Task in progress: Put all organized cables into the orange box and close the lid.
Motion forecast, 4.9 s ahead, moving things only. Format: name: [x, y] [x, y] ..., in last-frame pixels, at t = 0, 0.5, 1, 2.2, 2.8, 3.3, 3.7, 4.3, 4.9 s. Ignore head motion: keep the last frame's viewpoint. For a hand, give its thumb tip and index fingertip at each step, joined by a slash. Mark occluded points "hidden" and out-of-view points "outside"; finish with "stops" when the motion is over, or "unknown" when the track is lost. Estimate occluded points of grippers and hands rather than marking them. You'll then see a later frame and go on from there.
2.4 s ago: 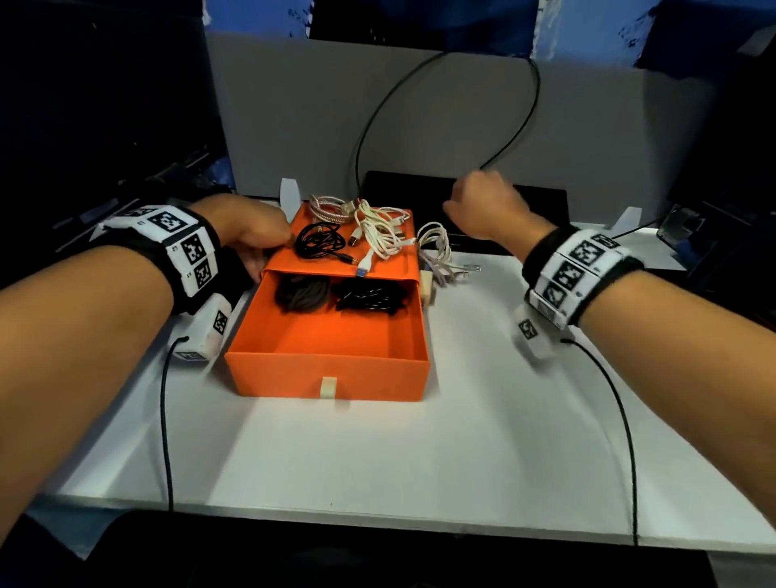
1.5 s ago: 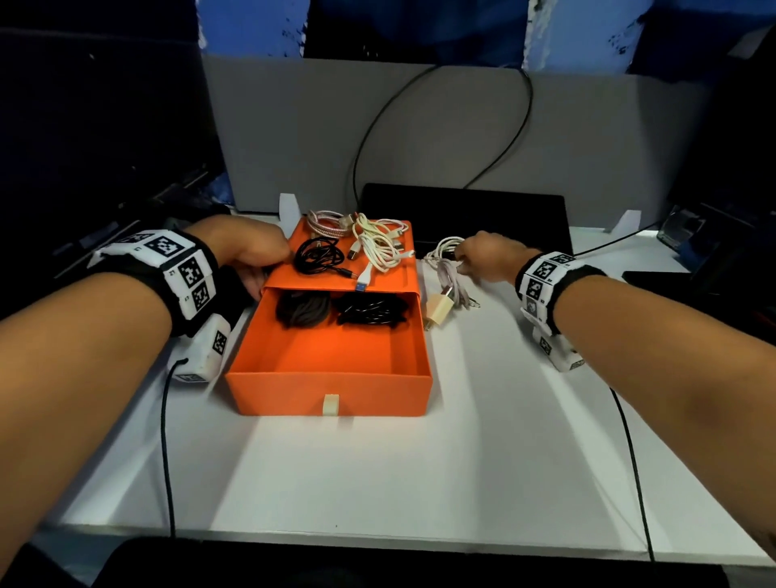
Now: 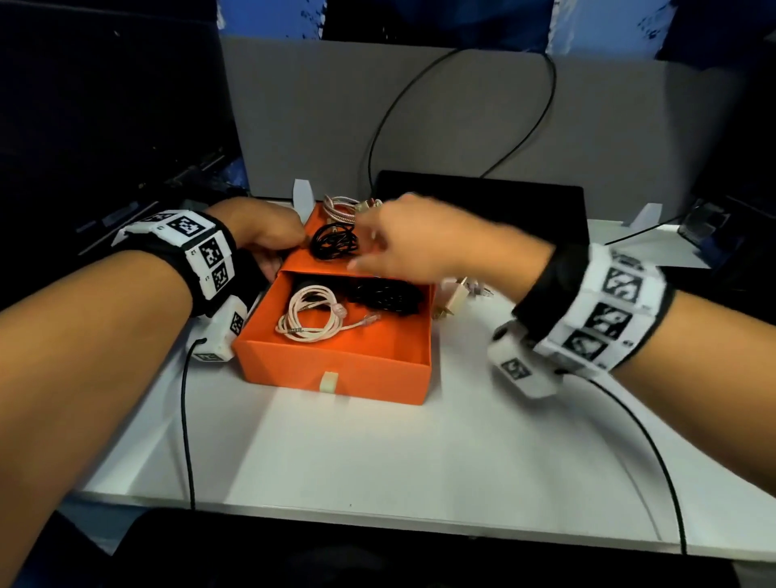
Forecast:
cream charger with coiled cable: [457, 295] [460, 274] [433, 205] [304, 328] [312, 334] stops
white cable with blue USB plug: [395, 239] [395, 239] [395, 239] [395, 239] [391, 240] [379, 313] [367, 329] [380, 338] [380, 338]
bundled cream cable: [393, 218] [393, 218] [393, 218] [393, 218] [393, 218] [393, 218] [393, 218] [379, 218] [378, 192]
right hand: [351, 269]/[367, 254] [455, 289]/[468, 288] [441, 220]/[450, 210] [308, 344]/[301, 300] [382, 246]/[408, 249] [378, 321]/[403, 317] [368, 356]/[390, 348] [363, 220]/[398, 221] [377, 184]/[402, 205]

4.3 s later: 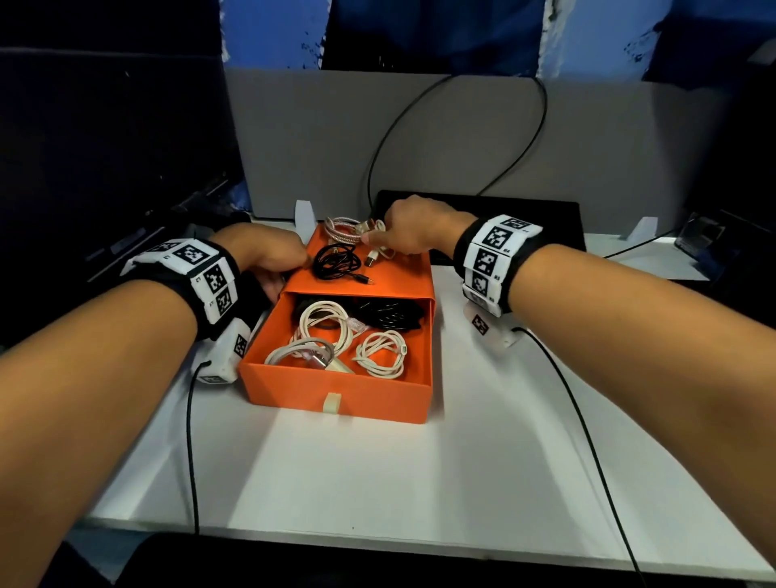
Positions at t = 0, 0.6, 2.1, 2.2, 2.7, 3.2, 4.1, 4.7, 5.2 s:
bundled cream cable: [378, 238] [375, 216] [392, 347] stops
small thin white cable: [409, 238] [409, 238] [409, 238] [389, 241] [387, 239] [283, 340] [305, 340] hidden hidden
coiled thin black cable: [337, 263] [337, 263] [337, 263] [337, 263] [337, 263] [337, 263] [334, 262] [297, 340] [306, 345]
right hand: [362, 240]/[397, 240] [375, 208]/[400, 227] [406, 231]/[404, 229] [406, 243]/[401, 240] [404, 244]/[408, 245] [306, 320]/[306, 332] [348, 273]/[347, 259] [320, 335]/[320, 340] [341, 325]/[301, 334]

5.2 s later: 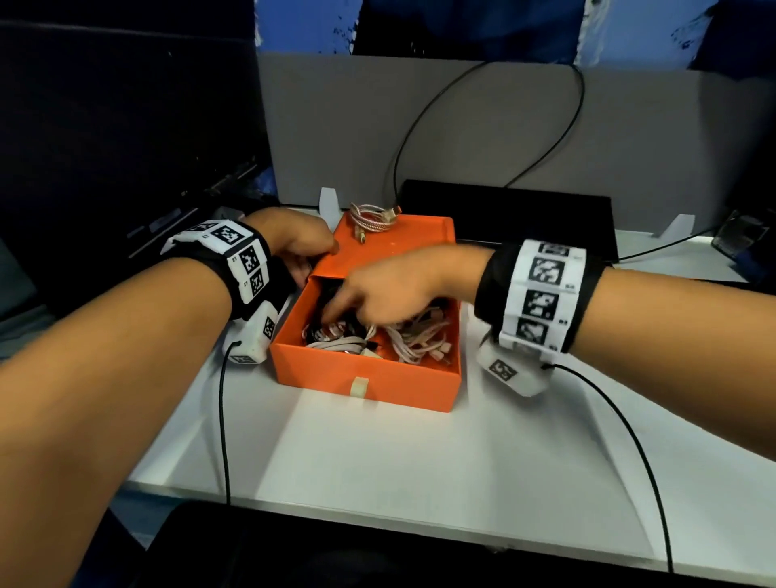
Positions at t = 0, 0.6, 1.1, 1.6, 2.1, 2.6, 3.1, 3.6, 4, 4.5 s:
orange drawer box: [373, 325] [374, 324] [374, 324] [374, 323] [371, 317] [371, 315] [378, 309] [385, 290] [388, 267] [391, 266]
pink-white braided cable: [372, 219] [362, 210] [364, 215] [386, 229] [387, 345] [391, 325] [428, 315] [428, 315] hidden hidden
left hand: [330, 252]/[325, 270] [333, 248]/[327, 264] [333, 250]/[327, 266] [331, 249]/[327, 267] [332, 248]/[328, 263] [333, 247]/[329, 260] [332, 250]/[329, 263] [333, 250]/[331, 264] [339, 246]/[331, 257] [344, 310]/[345, 261]
right hand: [368, 310]/[327, 318] [347, 227]/[365, 214] [369, 240]/[376, 235] [392, 243]/[375, 228] [366, 372]/[370, 321] [359, 374]/[353, 365] [394, 362]/[378, 325] [396, 338]/[430, 244] [412, 307]/[444, 294] [423, 302]/[443, 298]

